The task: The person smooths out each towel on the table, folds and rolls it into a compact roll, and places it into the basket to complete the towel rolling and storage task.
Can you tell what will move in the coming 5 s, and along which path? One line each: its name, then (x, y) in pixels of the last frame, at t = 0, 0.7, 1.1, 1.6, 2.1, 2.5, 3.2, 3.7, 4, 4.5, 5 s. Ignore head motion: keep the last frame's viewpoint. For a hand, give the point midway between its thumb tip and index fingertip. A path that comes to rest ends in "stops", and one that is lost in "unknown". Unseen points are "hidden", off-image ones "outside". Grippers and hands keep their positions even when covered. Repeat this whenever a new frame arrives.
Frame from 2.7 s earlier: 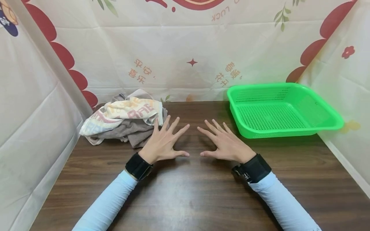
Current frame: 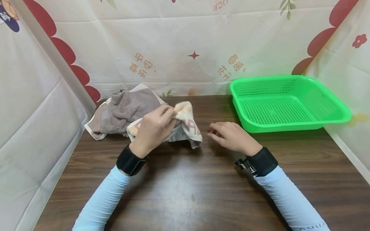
striped RABBIT print towel: (176, 124) (184, 138) (185, 138) (191, 138) (192, 140) (190, 150) (208, 161) (203, 156) (201, 158) stops
left hand: (181, 117) (195, 135) (202, 139) (195, 134) (194, 136) (187, 131) (160, 134) (168, 136) (171, 152) (166, 141) (154, 130)
right hand: (214, 134) (216, 140) (214, 136) (214, 138) (215, 138) (228, 140) (263, 137) unknown

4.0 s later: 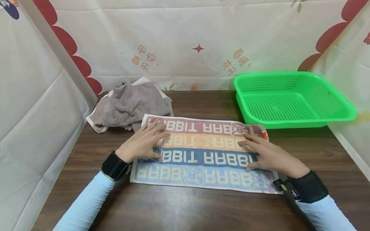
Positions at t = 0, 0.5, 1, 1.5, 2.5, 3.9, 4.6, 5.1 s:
striped RABBIT print towel: (204, 154) (204, 156) (205, 156) (204, 156) (200, 141) (199, 153) (200, 154) (234, 151)
left hand: (173, 147) (168, 136) (156, 125) (155, 126) (144, 114) (145, 160) (149, 150) (176, 148)
right hand: (247, 156) (267, 136) (273, 135) (266, 134) (275, 116) (271, 171) (268, 144) (302, 138)

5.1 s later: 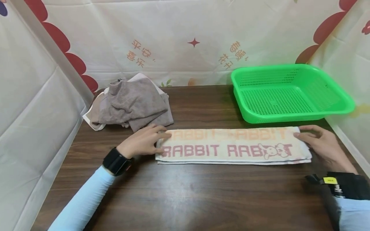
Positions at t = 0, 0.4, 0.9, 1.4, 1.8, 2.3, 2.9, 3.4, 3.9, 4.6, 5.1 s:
striped RABBIT print towel: (232, 146) (245, 143) (224, 142) (195, 144) (197, 147) (197, 147) (199, 144) (199, 144) (203, 125) (196, 107) (197, 108)
left hand: (173, 145) (180, 143) (179, 143) (179, 143) (177, 143) (176, 136) (178, 139) (179, 134) (182, 128) (197, 134) (191, 128)
right hand: (300, 132) (318, 123) (248, 103) (184, 118) (176, 128) (178, 131) (216, 133) (213, 147) (214, 129) (203, 112) (209, 130)

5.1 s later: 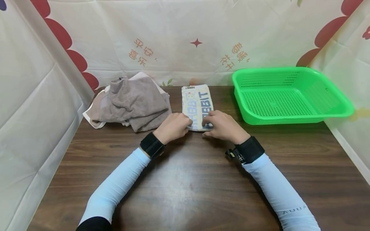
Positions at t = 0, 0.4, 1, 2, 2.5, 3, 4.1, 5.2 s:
striped RABBIT print towel: (198, 108) (198, 107) (197, 110) (196, 110) (195, 111) (196, 111) (195, 113) (196, 115)
right hand: (209, 130) (211, 129) (211, 123) (215, 128) (211, 122) (212, 126) (210, 125) (208, 122)

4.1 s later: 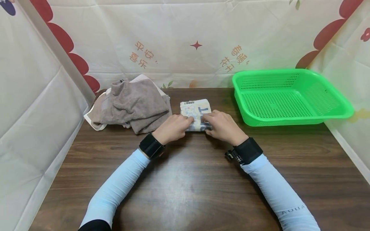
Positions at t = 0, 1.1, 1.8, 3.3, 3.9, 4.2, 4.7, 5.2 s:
striped RABBIT print towel: (196, 115) (197, 117) (198, 119) (197, 123) (197, 126) (198, 127) (198, 130) (200, 131)

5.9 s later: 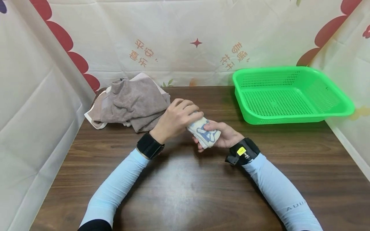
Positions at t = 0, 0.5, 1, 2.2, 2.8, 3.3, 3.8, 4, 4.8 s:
striped RABBIT print towel: (203, 131) (204, 129) (256, 85) (248, 102) stops
left hand: (204, 115) (206, 114) (206, 108) (206, 114) (205, 115) (198, 115) (197, 115) (189, 114) (131, 89)
right hand: (204, 127) (206, 127) (261, 85) (256, 104) (261, 94) (231, 106) (216, 123) stops

